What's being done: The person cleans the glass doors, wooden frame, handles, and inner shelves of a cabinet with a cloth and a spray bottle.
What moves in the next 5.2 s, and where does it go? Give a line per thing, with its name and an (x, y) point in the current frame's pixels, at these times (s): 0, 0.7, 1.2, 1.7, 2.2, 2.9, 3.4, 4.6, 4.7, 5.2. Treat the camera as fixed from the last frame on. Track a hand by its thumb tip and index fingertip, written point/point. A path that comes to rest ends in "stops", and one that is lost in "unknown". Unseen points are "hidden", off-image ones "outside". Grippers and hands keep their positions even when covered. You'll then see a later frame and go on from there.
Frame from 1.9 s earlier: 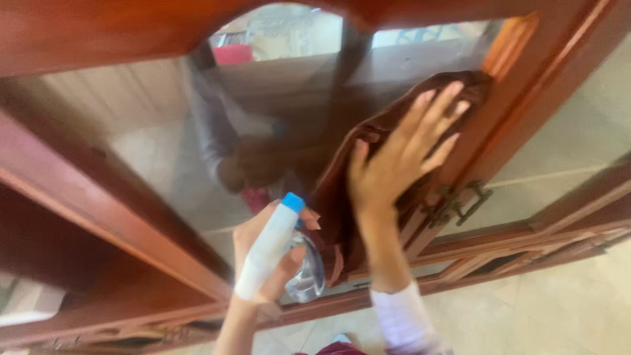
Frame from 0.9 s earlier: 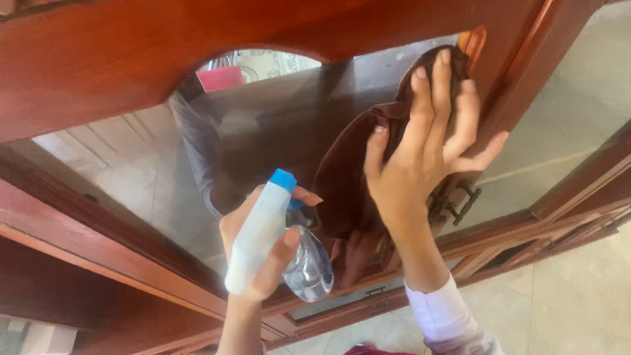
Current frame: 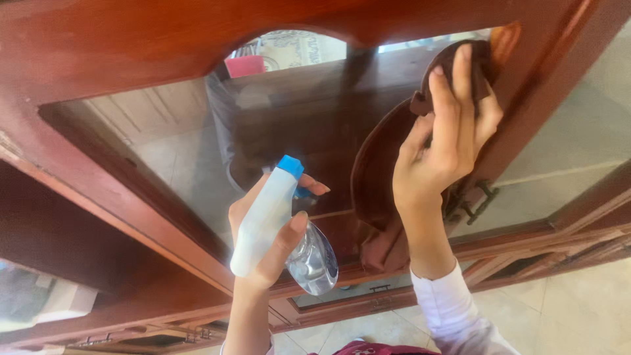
clear spray bottle with white head and blue nozzle: (283, 229) (218, 262) (223, 231) (175, 229) (178, 230) (136, 223) (138, 226) (115, 231) (117, 234) (124, 236)
brown cloth: (404, 158) (296, 162) (268, 142) (244, 149) (217, 147) (214, 157) (193, 153) (176, 178) (168, 163) (182, 191)
left hand: (305, 214)/(304, 181) (240, 242)/(239, 209) (246, 218)/(247, 182) (198, 210)/(204, 180) (203, 208)/(197, 182) (151, 206)/(164, 179) (146, 211)/(173, 181) (99, 222)/(156, 188) (102, 225)/(156, 190) (111, 221)/(152, 183)
right hand: (434, 104)/(430, 70) (309, 110)/(278, 79) (281, 96)/(271, 58) (269, 98)/(249, 66) (206, 101)/(177, 75) (219, 102)/(208, 83) (190, 100)/(162, 80) (153, 134)/(140, 120) (149, 120)/(130, 102) (158, 141)/(138, 121)

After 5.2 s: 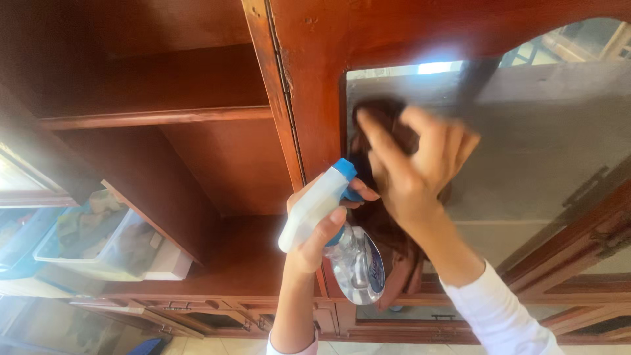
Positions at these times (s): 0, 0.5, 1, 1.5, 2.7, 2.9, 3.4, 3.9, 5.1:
clear spray bottle with white head and blue nozzle: (336, 231) (332, 232) (328, 241) (312, 294) (182, 323) (161, 322) (157, 324) (141, 320) (167, 309)
brown cloth: (386, 197) (383, 202) (384, 203) (367, 253) (257, 252) (277, 241) (214, 249) (237, 234) (275, 239)
left hand: (341, 216)/(357, 183) (338, 216)/(354, 182) (323, 236)/(350, 194) (303, 288)/(324, 248) (193, 314)/(193, 302) (175, 315)/(174, 304) (169, 311)/(167, 301) (153, 312)/(153, 300) (179, 307)/(176, 290)
right hand: (371, 143)/(366, 122) (369, 143)/(361, 122) (372, 144)/(367, 125) (350, 222)/(351, 222) (265, 239)/(278, 222) (258, 250)/(274, 226) (215, 268)/(221, 253) (223, 241)/(230, 234) (256, 247)/(270, 225)

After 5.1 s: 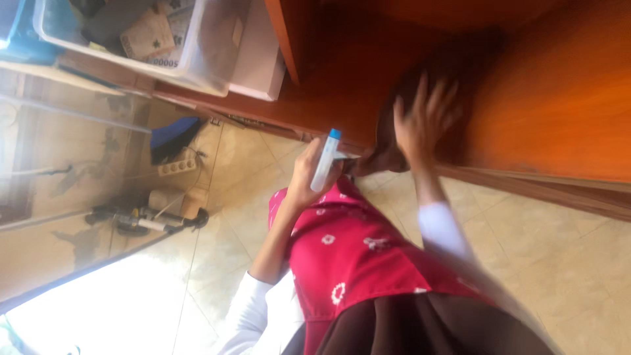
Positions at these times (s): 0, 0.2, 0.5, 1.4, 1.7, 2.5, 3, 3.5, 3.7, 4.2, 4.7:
clear spray bottle with white head and blue nozzle: (323, 166) (334, 161) (376, 148) (387, 139) (386, 138) (372, 132) (393, 141) (389, 146) (382, 165) (370, 186) (368, 190)
brown cloth: (424, 99) (386, 80) (407, 100) (449, 133) (448, 120) (485, 115) (440, 118) (457, 119) (475, 126) (368, 115) (401, 131)
left hand: (338, 166)/(335, 146) (351, 158)/(344, 136) (387, 147)/(383, 124) (402, 141)/(405, 117) (399, 143)/(406, 122) (388, 130)/(392, 110) (409, 137)/(406, 117) (400, 141)/(392, 121) (393, 159)/(382, 146) (379, 174)/(368, 168) (378, 175)/(367, 167)
right hand: (393, 103)/(421, 78) (358, 79)/(384, 45) (375, 138)/(398, 96) (430, 144)/(445, 133) (440, 99)/(457, 85) (461, 93)/(475, 72) (419, 128)/(409, 115) (430, 136)/(421, 119) (459, 144)/(454, 125) (366, 135)/(347, 126) (417, 157)/(395, 139)

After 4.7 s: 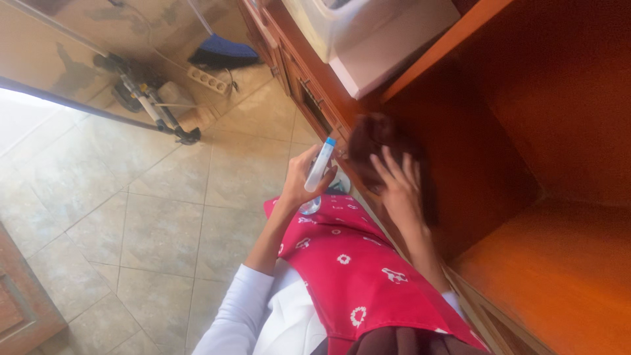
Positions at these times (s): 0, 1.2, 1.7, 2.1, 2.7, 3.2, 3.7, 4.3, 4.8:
clear spray bottle with white head and blue nozzle: (317, 174) (187, 72) outside outside (294, 25) (290, 7) outside outside outside
brown cloth: (383, 153) (272, 55) (550, 112) outside outside (522, 106) (588, 118) outside hidden
left hand: (334, 168)/(331, 155) (210, 69)/(214, 50) outside (337, 5)/outside (348, 50)/(376, 2) (338, 48)/(379, 7) outside outside outside
right hand: (379, 185)/(373, 155) (280, 66)/(298, 50) (490, 139)/(539, 167) (524, 155)/outside (442, 34)/outside (533, 76)/(584, 47) (500, 7)/outside outside outside

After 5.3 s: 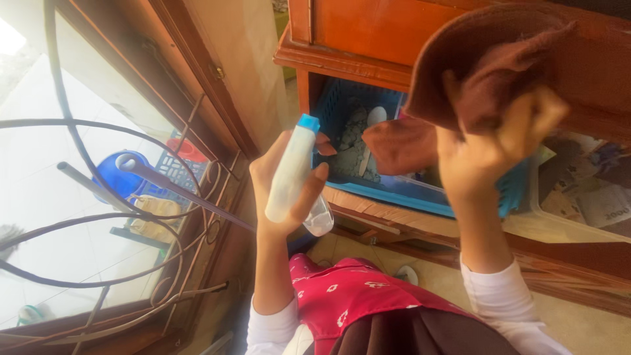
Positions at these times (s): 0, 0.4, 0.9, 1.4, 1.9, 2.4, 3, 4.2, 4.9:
clear spray bottle with white head and blue nozzle: (298, 177) (265, 201) (290, 197) (290, 193) (338, 169) (444, 211) (528, 256) (628, 330) (490, 275)
brown cloth: (478, 79) (297, 63) (305, 47) (446, 93) (343, 49) outside (626, 197) outside outside
left hand: (323, 170)/(319, 139) (286, 195)/(289, 157) (312, 198)/(316, 160) (313, 193)/(317, 155) (358, 164)/(356, 124) (461, 221)/(475, 193) (556, 271)/(561, 241) outside (514, 280)/(524, 258)
right hand: (432, 97)/(440, 85) (313, 106)/(314, 101) (318, 93)/(312, 81) (435, 114)/(437, 104) (362, 120)/(364, 85) outside (597, 233)/(610, 234) outside outside

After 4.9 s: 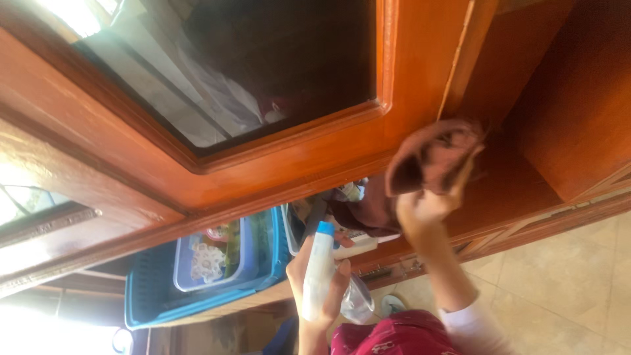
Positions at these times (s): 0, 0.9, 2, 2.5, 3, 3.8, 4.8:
clear spray bottle with white head and blue nozzle: (326, 277) (346, 256) (375, 253) (354, 266) (286, 309) outside outside
brown cloth: (419, 170) (365, 176) (418, 163) (435, 167) (322, 224) (167, 245) outside
left hand: (344, 264)/(342, 238) (362, 236)/(344, 215) (388, 236)/(372, 215) (368, 249)/(354, 229) (298, 291)/(286, 281) outside/(129, 328) outside
right hand: (403, 167)/(432, 150) (372, 195)/(378, 190) (439, 187)/(433, 183) (450, 167)/(453, 171) (344, 231)/(343, 206) (170, 257)/(170, 239) outside

